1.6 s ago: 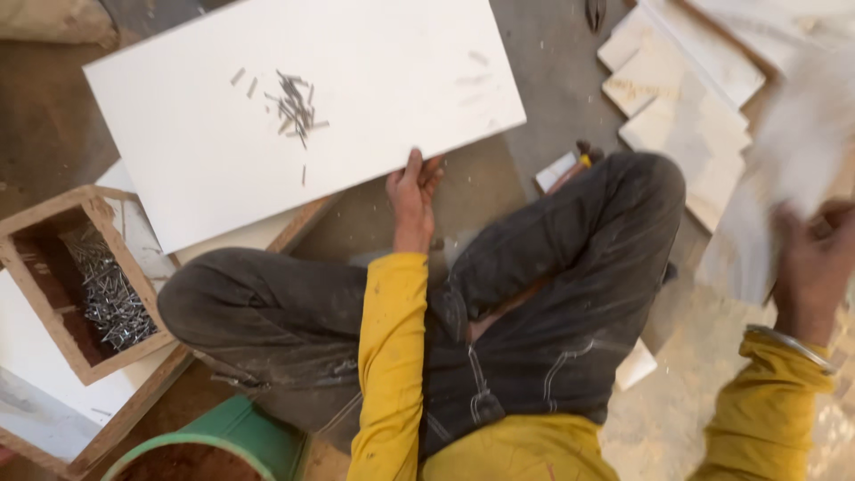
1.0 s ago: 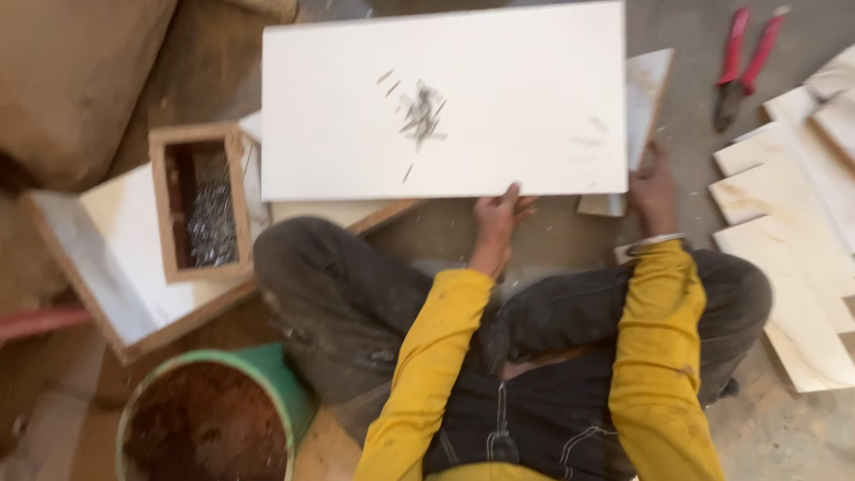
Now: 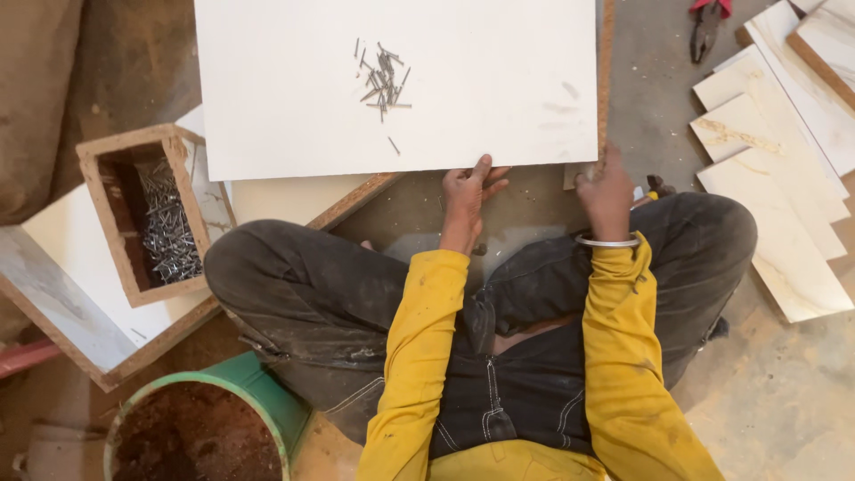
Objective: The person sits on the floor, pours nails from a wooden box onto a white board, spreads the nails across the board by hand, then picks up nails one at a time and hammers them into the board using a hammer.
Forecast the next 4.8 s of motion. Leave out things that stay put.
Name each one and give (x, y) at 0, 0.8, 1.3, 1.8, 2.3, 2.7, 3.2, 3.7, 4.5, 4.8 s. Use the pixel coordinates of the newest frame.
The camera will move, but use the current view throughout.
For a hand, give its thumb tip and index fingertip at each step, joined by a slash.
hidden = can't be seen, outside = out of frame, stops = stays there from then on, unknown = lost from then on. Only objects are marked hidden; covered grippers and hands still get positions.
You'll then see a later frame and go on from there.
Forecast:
large white board: (398, 73) (394, 61) (388, 69) (388, 69) (381, 76) (380, 80) (383, 81) (381, 82) (389, 77) (394, 82)
marble-patterned side panel: (603, 80) (581, 94) (557, 171) (563, 170) (567, 167) (565, 171) (568, 170) (569, 170) hidden hidden
wooden-handled hammer: (644, 198) (644, 198) (644, 198) (644, 198) (644, 198) (644, 198) (644, 198) (632, 181) (610, 150) (610, 141)
left hand: (486, 155)/(490, 155) (471, 143)/(472, 141) (465, 153)/(465, 154) (465, 151)/(463, 153) (470, 151)/(467, 151) (472, 151)/(470, 154) (474, 152)/(474, 155) (476, 151)/(477, 153) stops
right hand: (580, 176)/(605, 143) (554, 173)/(586, 141) (551, 182)/(598, 147) (564, 174)/(587, 137) (568, 169)/(588, 149) (571, 169)/(588, 150) (583, 166)/(591, 159) (631, 178)/(650, 164) (625, 97)/(649, 68) (562, 166)/(595, 129)

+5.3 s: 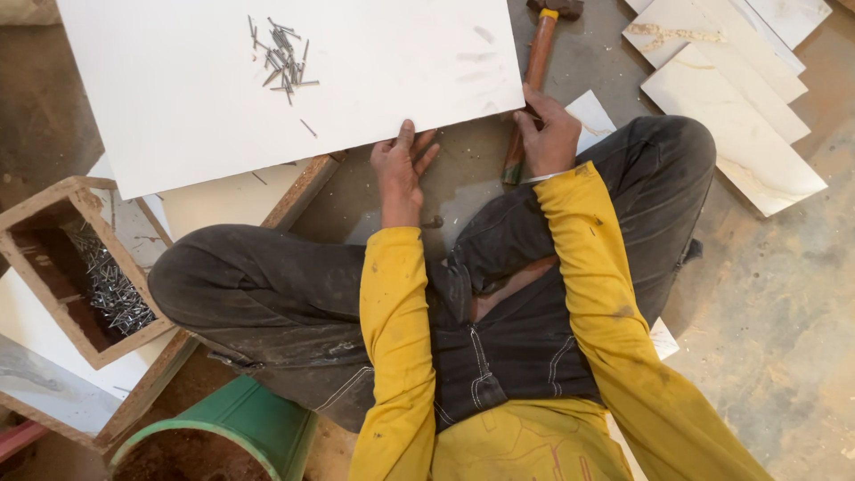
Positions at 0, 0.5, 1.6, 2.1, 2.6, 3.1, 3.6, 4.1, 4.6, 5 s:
wooden-handled hammer: (536, 73) (536, 73) (536, 73) (536, 73) (536, 73) (536, 73) (559, 90) (562, 117) (549, 113) (565, 120)
steel nail: (309, 128) (309, 128) (309, 128) (313, 123) (509, 78) (512, 79) (513, 79) hidden hidden hidden
left hand: (407, 122)/(409, 124) (408, 120)/(409, 123) (302, 128)/(309, 112) (308, 123)/(304, 121) (504, 86)/(501, 77) (508, 86)/(504, 81) (510, 85)/(508, 75) (509, 86)/(509, 78) stops
right hand: (518, 115)/(526, 87) (526, 108)/(528, 94) (526, 107)/(525, 97) (523, 107)/(522, 99) (518, 112)/(519, 105) (543, 75)/(564, 64) (564, 62)/(554, 62) (553, 152)/(553, 150) (548, 145)/(565, 127) (565, 153)/(572, 140)

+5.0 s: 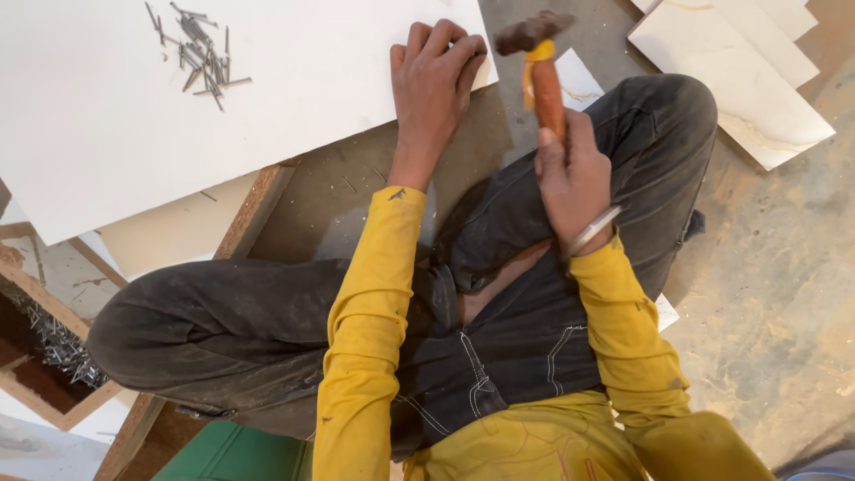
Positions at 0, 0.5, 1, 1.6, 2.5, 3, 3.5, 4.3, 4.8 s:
wooden-handled hammer: (549, 104) (576, 37) (596, 89) (614, 60) stops
left hand: (483, 54)/(479, 47) (483, 53)/(479, 50) (492, 44)/(484, 44) (489, 45)/(482, 43) (485, 56)/(494, 38) (462, 60)/(489, 42) (454, 54)/(490, 16) (457, 36)/(457, 30) (469, 77)/(476, 46)
right hand: (549, 128)/(555, 111) (594, 67)/(594, 30) (616, 128)/(605, 114) (571, 164)/(594, 147) (537, 152)/(544, 148) (521, 148)/(529, 141) (517, 84)/(523, 79) (398, 175)/(398, 169) (494, 61)/(504, 54)

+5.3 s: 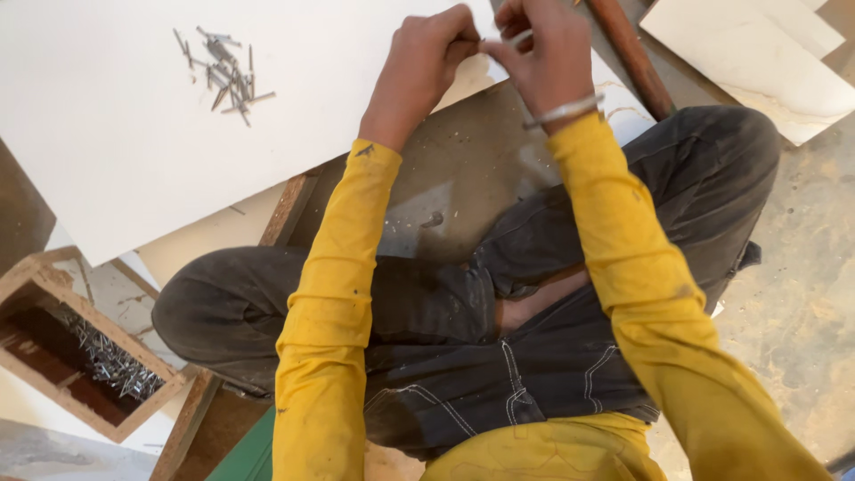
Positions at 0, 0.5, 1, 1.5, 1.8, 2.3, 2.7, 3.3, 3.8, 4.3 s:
wooden-handled hammer: (625, 45) (625, 45) (625, 45) (625, 45) (616, 22) (627, 12) (569, 93) (562, 90) (603, 101) (561, 113)
steel nail: (481, 43) (477, 33) (483, 25) (486, 30) (487, 29) (487, 28) (488, 31) (492, 36) (495, 41) hidden
left hand: (477, 42)/(469, 38) (468, 31)/(472, 23) (478, 32)/(478, 22) (482, 34)/(481, 24) (483, 33)/(483, 24) (483, 33)/(483, 24) (484, 33)/(484, 22) (484, 30)/(483, 16) (493, 44)/(491, 32) (490, 44)/(492, 34)
right hand: (489, 48)/(507, 24) (513, 114)/(490, 72) (507, 117)/(493, 70) (593, 69)/(603, 42) (610, 55)/(640, 43) (587, 57)/(578, 80) (552, 147)/(564, 158) (555, 149)/(562, 164) (584, 155)/(575, 172) (560, 170)/(563, 176)

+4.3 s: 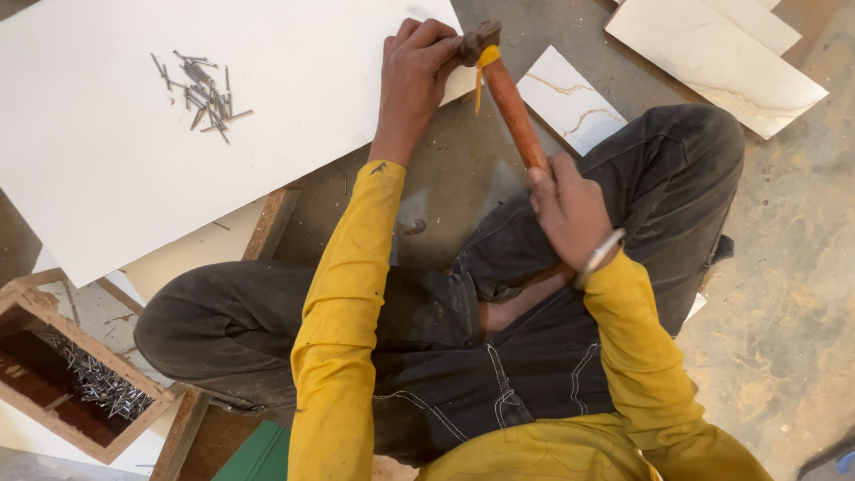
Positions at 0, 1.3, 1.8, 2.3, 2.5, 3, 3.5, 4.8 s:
wooden-handled hammer: (516, 118) (526, 110) (524, 101) (490, 133) (635, 76) (577, 90) (498, 125) (514, 109)
left hand: (463, 54)/(465, 44) (467, 56)/(466, 47) (419, 62)/outside (422, 58)/outside (420, 60)/outside (412, 15)/outside (418, 20)/outside (256, 86)/(250, 80)
right hand: (536, 172)/(541, 178) (547, 159)/(552, 171) (543, 149)/(551, 156) (519, 177)/(530, 184) (597, 184)/(587, 172) (549, 163)/(549, 166) (499, 184)/(508, 184) (484, 88)/(480, 100)

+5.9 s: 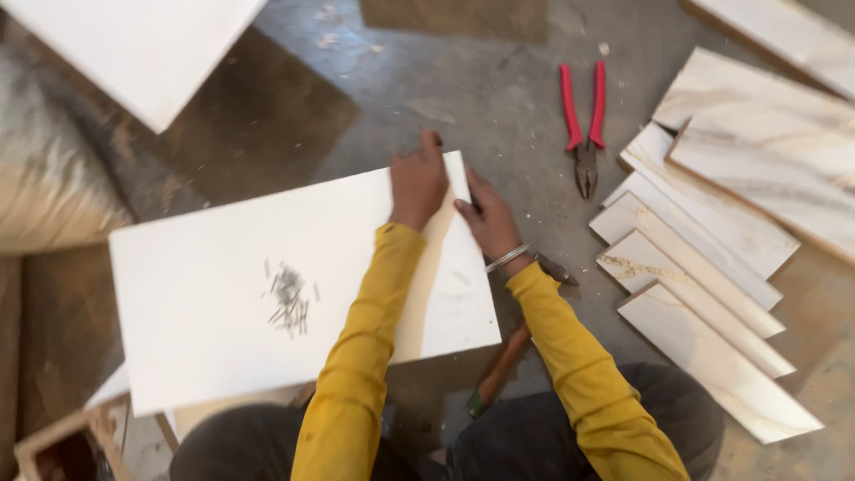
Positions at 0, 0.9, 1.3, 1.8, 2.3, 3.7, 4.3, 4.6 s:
wooden-handled hammer: (512, 347) (512, 347) (512, 347) (512, 347) (529, 343) (546, 223) (568, 247) (570, 260)
steel nail: hidden (443, 142) (446, 160) (451, 162) (455, 163) hidden (505, 197) hidden
left hand: (438, 151)/(436, 141) (440, 151)/(435, 146) (442, 165)/(443, 156) (448, 166)/(448, 158) (452, 165)/(453, 155) (460, 165)/(461, 156) (451, 158)/(459, 141) (451, 156)/(459, 147)
right hand: (455, 199)/(464, 162) (451, 202)/(457, 165) (451, 202)/(457, 170) (523, 268)/(534, 272) (503, 373)/(530, 377) (540, 281)/(558, 260) (549, 273)/(559, 244) (514, 210)/(513, 200)

